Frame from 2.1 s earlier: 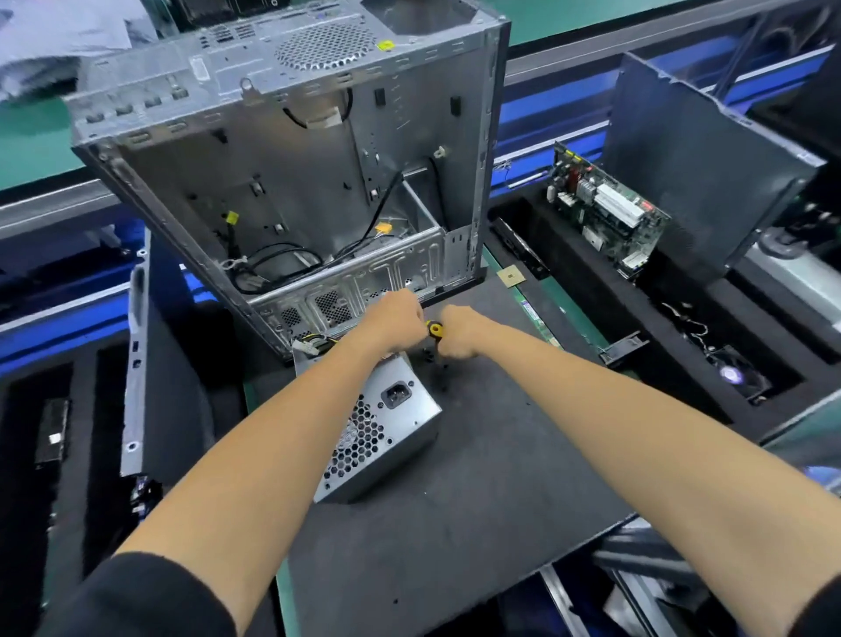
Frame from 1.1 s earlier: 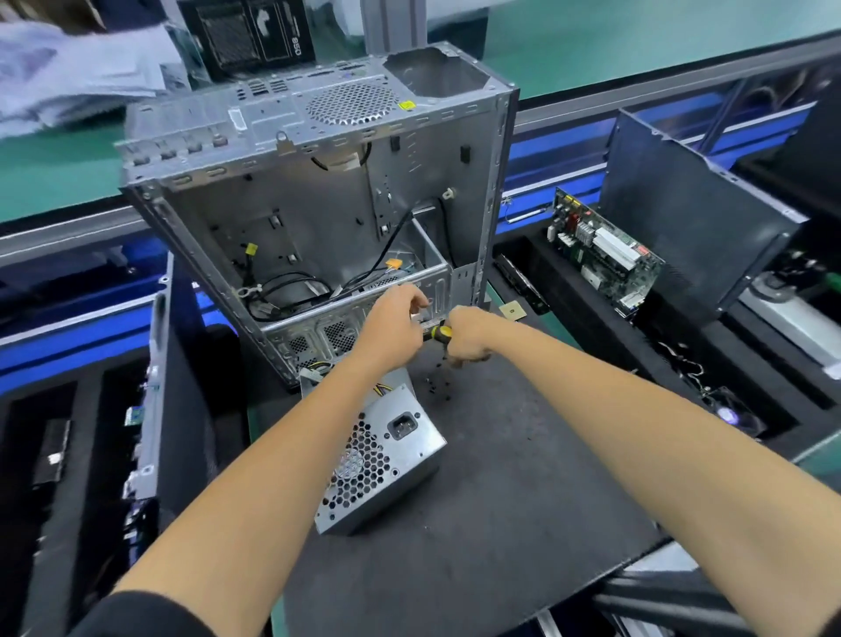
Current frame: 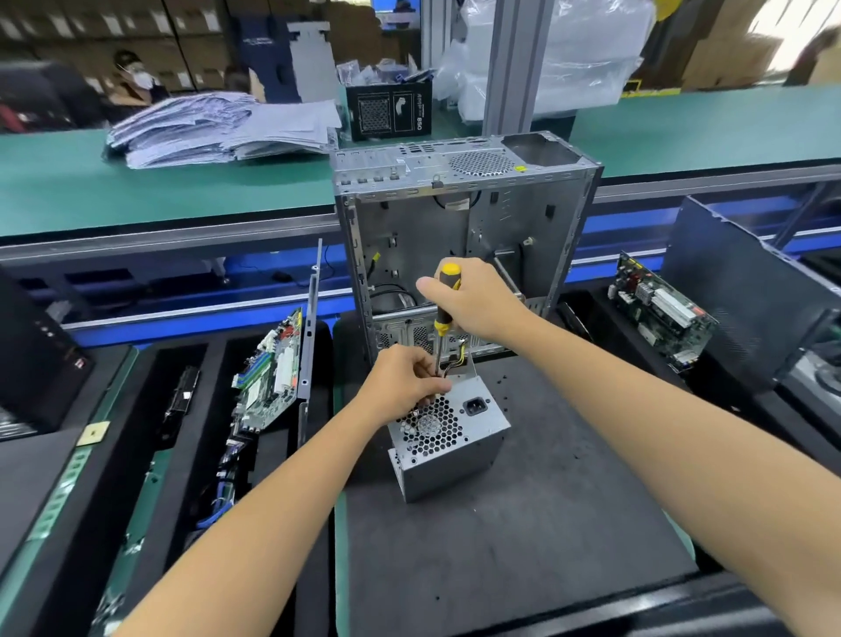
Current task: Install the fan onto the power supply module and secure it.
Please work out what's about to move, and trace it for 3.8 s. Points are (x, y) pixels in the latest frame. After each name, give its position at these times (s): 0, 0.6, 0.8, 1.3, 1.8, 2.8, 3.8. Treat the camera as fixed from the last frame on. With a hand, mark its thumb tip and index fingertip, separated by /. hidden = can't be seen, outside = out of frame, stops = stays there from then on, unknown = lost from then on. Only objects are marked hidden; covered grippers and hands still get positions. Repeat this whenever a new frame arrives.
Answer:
yellow and black screwdriver: (443, 320) (433, 342) (422, 372) (411, 413) (412, 410) (413, 437) (414, 427)
left hand: (449, 384)/(433, 384) (441, 398)/(418, 394) (438, 430)/(409, 418) (429, 468)/(413, 449) (422, 464)/(420, 436) (416, 460)/(403, 474) (412, 457)/(396, 469)
right hand: (421, 275)/(447, 295) (408, 313)/(429, 317) (392, 359)/(417, 352) (380, 391)/(403, 387) (381, 415)/(404, 406) (396, 413)/(409, 398) (410, 422)/(412, 399)

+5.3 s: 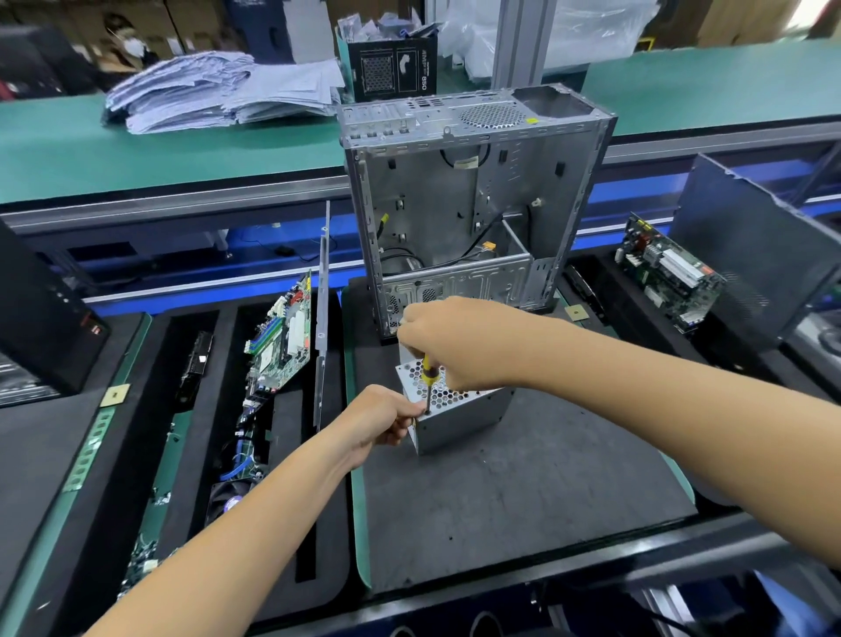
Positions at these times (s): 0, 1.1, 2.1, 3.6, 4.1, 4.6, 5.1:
yellow and black screwdriver: (430, 369) (425, 373) (419, 371) hidden hidden (525, 310) (477, 273)
left hand: (427, 405)/(421, 414) (424, 409)/(422, 415) (417, 400)/(413, 414) (488, 329)/(489, 331) (486, 313)/(495, 323) (484, 294)/(481, 285) (449, 314)/(457, 321)
right hand: (443, 355)/(431, 348) (402, 350)/(426, 335) (396, 359)/(433, 342) (503, 353)/(505, 346) (505, 332)/(510, 335) (475, 287)/(485, 287) (465, 216)/(466, 228)

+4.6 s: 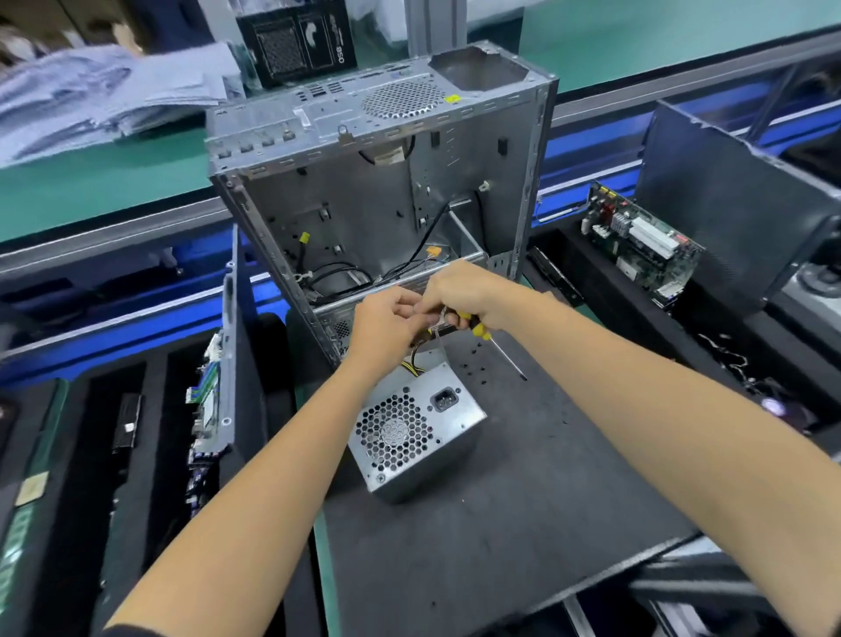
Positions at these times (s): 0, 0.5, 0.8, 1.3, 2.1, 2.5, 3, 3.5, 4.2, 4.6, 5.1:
yellow and black screwdriver: (482, 332) (413, 307) (402, 310) (402, 319) (411, 342) (416, 372) (427, 399) (426, 396) (426, 409) (433, 414) (423, 425)
left hand: (434, 318)/(428, 308) (393, 353)/(404, 360) (402, 377)/(402, 375) (415, 383)/(411, 386) (434, 407)/(416, 408) (441, 430)/(429, 426) (448, 445)/(430, 443) (444, 440)/(434, 437) (433, 441)/(430, 436) stops
right hand: (420, 314)/(432, 312) (386, 241)/(392, 253) (368, 238)/(392, 254) (370, 258)/(388, 263) (377, 291)/(397, 292) (381, 351)/(404, 337) (403, 394)/(412, 383) (408, 378)/(415, 370) (422, 388)/(418, 382) (429, 375)/(433, 376) (417, 389)/(421, 386)

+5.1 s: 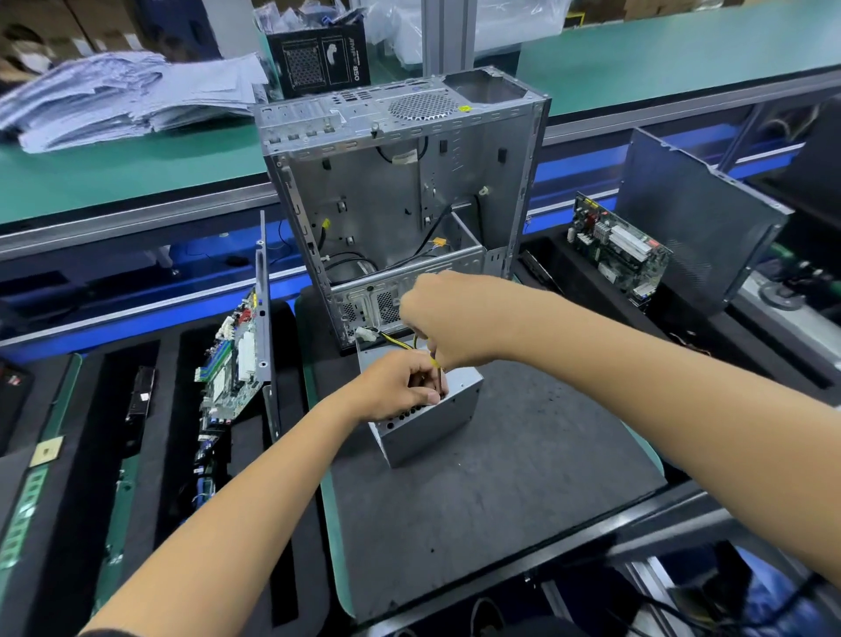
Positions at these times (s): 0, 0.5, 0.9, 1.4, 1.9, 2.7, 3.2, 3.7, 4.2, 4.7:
right hand: (431, 336)/(437, 326) (441, 340)/(436, 331) (416, 317)/(440, 319) (424, 321)/(437, 324) (437, 324)/(443, 325) (434, 308)/(451, 314) (429, 326)/(433, 324) (448, 323)/(428, 319) (427, 311)/(447, 318) (441, 328)/(431, 327)

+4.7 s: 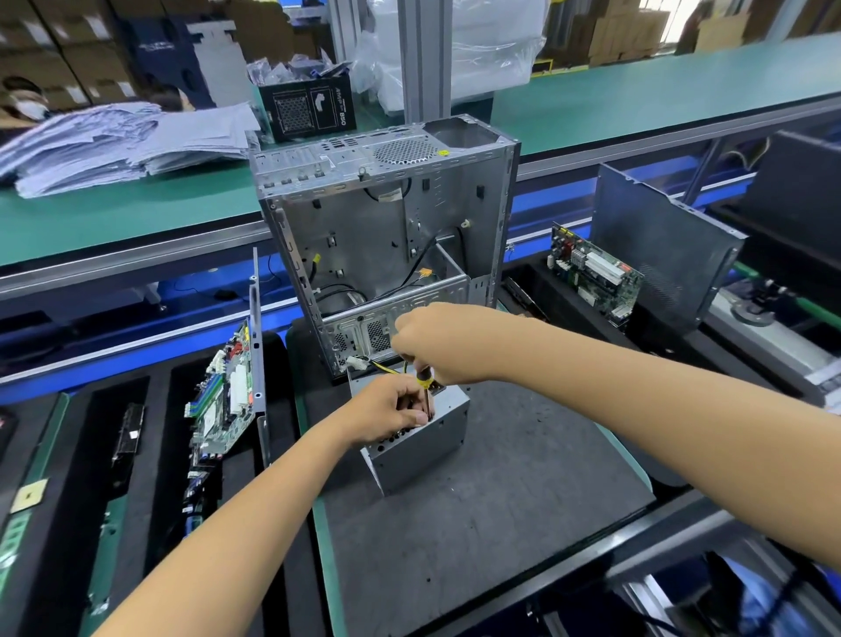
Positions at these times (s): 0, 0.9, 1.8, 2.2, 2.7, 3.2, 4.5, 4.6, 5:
yellow and black screwdriver: (424, 377) (421, 379) (421, 386) (426, 382) (426, 401) (451, 345) (445, 449) (437, 459) (412, 381)
grey metal power supply unit: (415, 436) (415, 436) (415, 436) (415, 436) (415, 436) (415, 428) (419, 465) (416, 457) (410, 453)
left hand: (423, 415)/(423, 413) (423, 415)/(427, 414) (424, 416)/(424, 413) (424, 419)/(425, 419) (424, 416)/(431, 414) (413, 409)/(396, 402) (390, 419)/(388, 420) (381, 413)/(383, 415) (398, 417)/(383, 415)
right hand: (429, 353)/(419, 353) (423, 352)/(417, 353) (410, 362)/(422, 357) (433, 360)/(422, 350) (408, 360)/(422, 355) (397, 316)/(415, 321) (470, 481)/(472, 459) (458, 489)/(461, 469) (420, 403)/(422, 408)

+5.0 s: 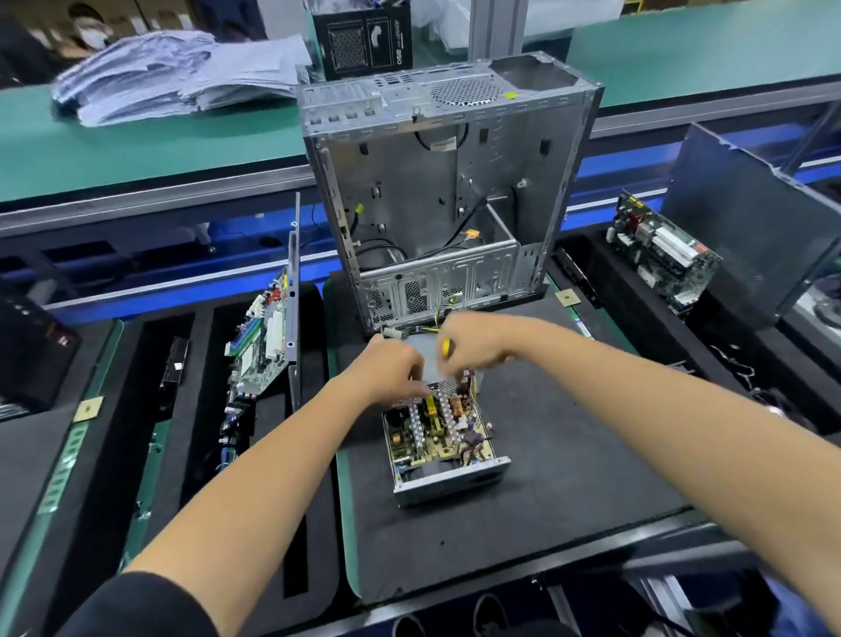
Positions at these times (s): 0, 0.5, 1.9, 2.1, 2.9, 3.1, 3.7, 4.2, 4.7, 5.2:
yellow and black screwdriver: (447, 348) hidden (511, 374) stops
left hand: (427, 382)/(412, 378) (393, 342)/(379, 360) (477, 435)/(481, 425) (477, 432)/(486, 431) (460, 407)/(457, 416) stops
right hand: (453, 372)/(454, 377) (474, 333)/(494, 338) (505, 438)/(499, 420) (495, 424)/(488, 413) (485, 428)/(478, 424) (490, 437)/(485, 433) (486, 446)/(488, 442) (485, 449)/(485, 447) (482, 449)/(481, 445) (483, 441)/(479, 434)

